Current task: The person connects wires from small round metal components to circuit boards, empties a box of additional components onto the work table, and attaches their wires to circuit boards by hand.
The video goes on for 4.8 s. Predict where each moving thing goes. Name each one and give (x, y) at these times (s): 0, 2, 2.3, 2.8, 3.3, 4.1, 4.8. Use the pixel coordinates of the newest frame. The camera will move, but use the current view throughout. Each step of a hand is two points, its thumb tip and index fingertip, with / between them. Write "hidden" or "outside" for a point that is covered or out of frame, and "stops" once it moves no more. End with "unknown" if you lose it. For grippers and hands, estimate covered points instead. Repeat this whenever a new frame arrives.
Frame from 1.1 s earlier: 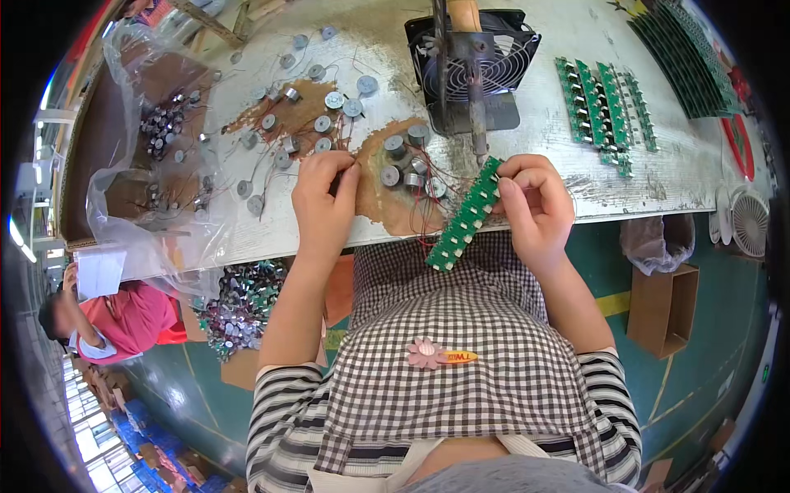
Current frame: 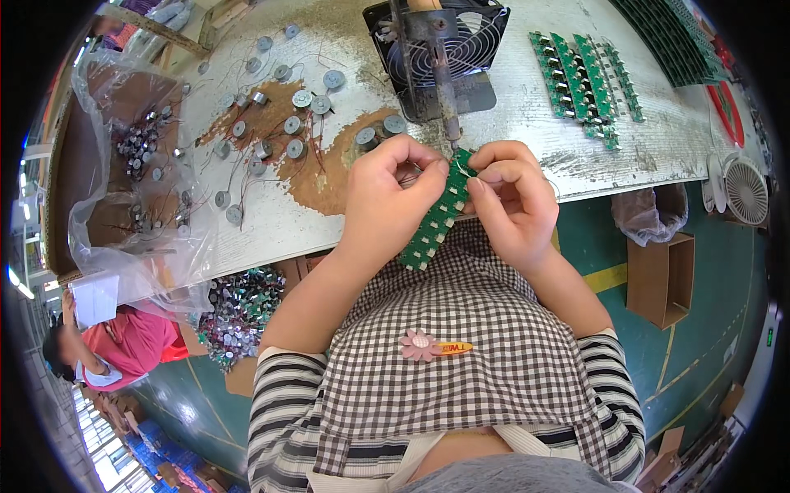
green circuit board strip with wired components: (441, 212) (412, 242) (379, 246) (321, 233) (307, 221) (310, 210) (291, 287)
left hand: (443, 167)/(436, 168) (366, 255)/(378, 237) (322, 204)/(333, 195) (283, 220)/(305, 207) (282, 199)/(301, 197) (287, 205)/(320, 213) (292, 306)/(292, 290)
right hand: (476, 183)/(481, 178) (477, 193)/(486, 186) (394, 231)/(395, 216) (317, 231)/(340, 232) (325, 228)/(331, 218) (349, 222)/(350, 214) (356, 263)/(343, 261)

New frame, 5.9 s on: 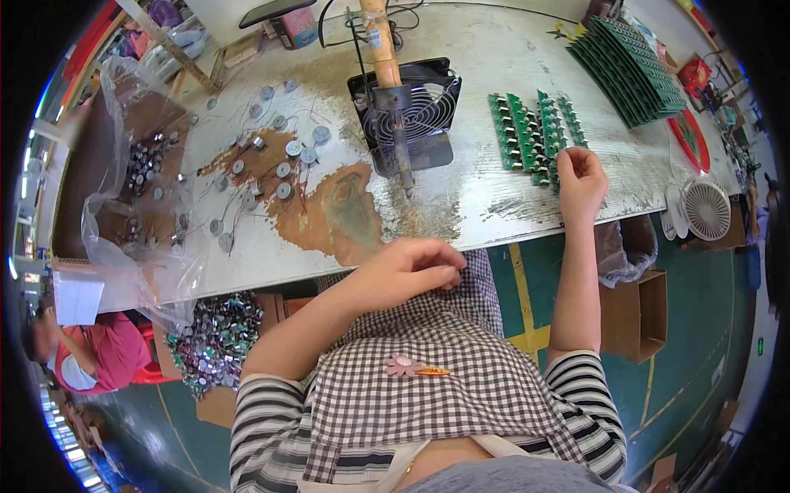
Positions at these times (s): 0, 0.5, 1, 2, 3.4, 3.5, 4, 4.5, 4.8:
green circuit board strip: (551, 131) (547, 126) (518, 162) (470, 209) (470, 177) (471, 179) (467, 182) stops
clear plastic bag: (138, 210) (138, 210) (138, 210) (138, 210) (197, 172) (235, 185) (185, 201) (143, 169) (151, 165)
heap of round metal components with wires: (148, 158) (148, 158) (148, 158) (148, 158) hidden hidden hidden (173, 149) (181, 147)
left hand: (450, 275)/(461, 266) (471, 271)/(478, 270) (498, 237)/(511, 250) (225, 140)/(235, 134) (169, 115)/(177, 109) (213, 109)/(227, 100) (131, 147)/(134, 142) (168, 164)/(157, 164) (156, 183)/(154, 192)
right hand: (560, 151)/(566, 151) (552, 147)/(566, 143) (527, 216)/(538, 212) (487, 234)/(484, 232) (483, 194)/(481, 195) (485, 195)/(483, 196) (482, 199)/(479, 200) (478, 203)/(474, 205) (477, 208)/(474, 206)

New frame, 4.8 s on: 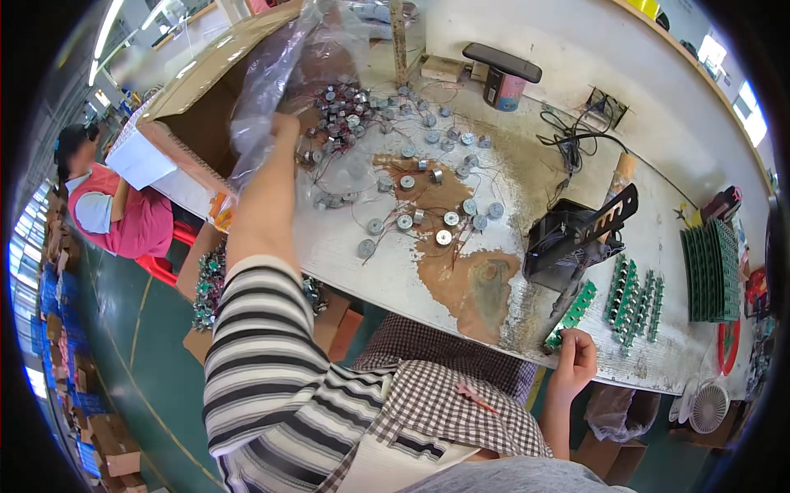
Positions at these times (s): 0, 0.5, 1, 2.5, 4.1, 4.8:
large cardboard box: (235, 105) (235, 105) (235, 105) (235, 105) (235, 105) (234, 122)
clear plastic bag: (296, 105) (306, 115) (286, 117) (358, 91) (261, 112) (245, 134)
heap of round metal components with wires: (343, 113) (419, 142) stops
left hand: (292, 125)/(283, 130) outside (349, 97)/(317, 75) (394, 118)/(377, 108) (226, 117)/(215, 118) (217, 187)/(154, 201)

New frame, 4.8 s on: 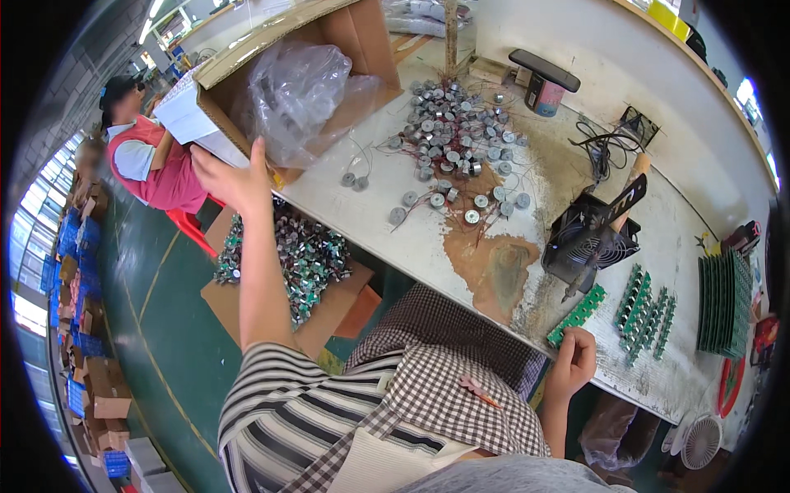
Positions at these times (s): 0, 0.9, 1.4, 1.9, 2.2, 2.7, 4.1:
green circuit board strip: (576, 316) (578, 311) (580, 312) (560, 319) (547, 323) (577, 322) (584, 303)
large cardboard box: (294, 86) (99, 245) (253, 376) (342, 365) hidden hidden hidden
clear plastic bag: (302, 99) (80, 238) (231, 367) (332, 374) hidden hidden hidden
left hand: (268, 142)/(206, 143) (86, 308)/(86, 294) (203, 373)/(206, 368) (391, 276)/(402, 266) (508, 347)/(527, 339) (464, 91)/(454, 87) (493, 97)/(488, 96)
right hand: (570, 337)/(568, 336) (581, 331)/(576, 325) (579, 335)/(575, 334) (551, 346)/(551, 345) (534, 353)/(536, 349) (571, 349)/(569, 352) (577, 325)/(576, 330)

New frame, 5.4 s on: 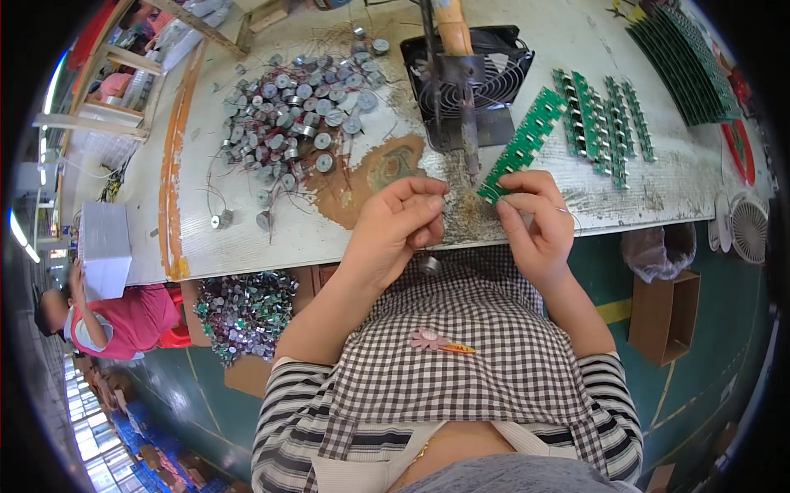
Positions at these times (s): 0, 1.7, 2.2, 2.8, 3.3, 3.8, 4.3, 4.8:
green circuit board strip: (522, 144) (513, 150) (510, 159) (513, 169) (510, 165) (503, 169) (508, 163) (510, 169)
small round metal component with wires: (428, 265) (441, 252) (431, 208) (413, 150) stops
small round metal component with wires: hidden hidden hidden hidden hidden (421, 251) (428, 206) (434, 212)
thin solder wire: (496, 195) (489, 204) (487, 212) (495, 204) (503, 197) (481, 206) (485, 201) (485, 211)
left hand: (438, 199)/(444, 191) (465, 201)/(459, 199) (465, 206)/(456, 207) (377, 38)/(364, 33) (372, 157)/(384, 138) (441, 193)/(439, 192) (458, 194)/(453, 196) (462, 199)/(456, 200)
right hand: (503, 206)/(512, 203) (492, 216)/(504, 215) (491, 219)/(503, 217) (515, 192)/(518, 198) (506, 203)/(514, 203) (488, 214)/(498, 211) (492, 209)/(500, 207) (491, 215)/(500, 213)

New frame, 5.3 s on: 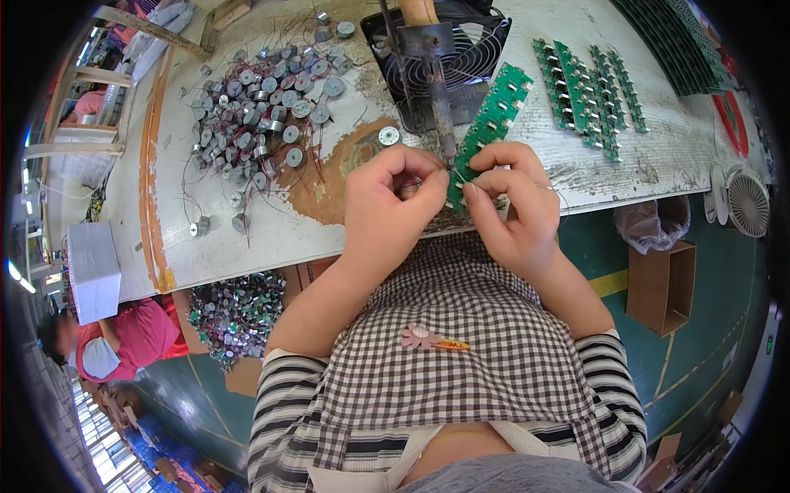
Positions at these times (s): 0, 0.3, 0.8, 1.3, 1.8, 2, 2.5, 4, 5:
green circuit board strip: (489, 133) (492, 152) (484, 161) (483, 161) (483, 163) (483, 162) (483, 152) (471, 159) (479, 158)
small round metal component with wires: (409, 190) (415, 203) (364, 152) stops
small round metal component with wires: (346, 28) (346, 28) (346, 28) hidden hidden hidden hidden hidden (405, 197)
thin solder wire: (462, 179) (470, 193) hidden hidden hidden hidden hidden (465, 184) (467, 189)
left hand: (441, 180)/(436, 180) (445, 193)/(436, 194) (320, 31)/(316, 21) (297, 57)/(294, 55) (337, 51)/(341, 32) (317, 50)/(322, 40) (293, 119)/(275, 76) (429, 179)/(424, 179) (437, 182)/(431, 183)
right hand: (472, 189)/(480, 187) (477, 197)/(487, 194) (497, 172)/(501, 176) (493, 175)/(499, 178) (492, 173)/(499, 178) (492, 174)/(500, 179) (483, 178)/(492, 180) (472, 191)/(482, 191) (477, 198)/(486, 196)

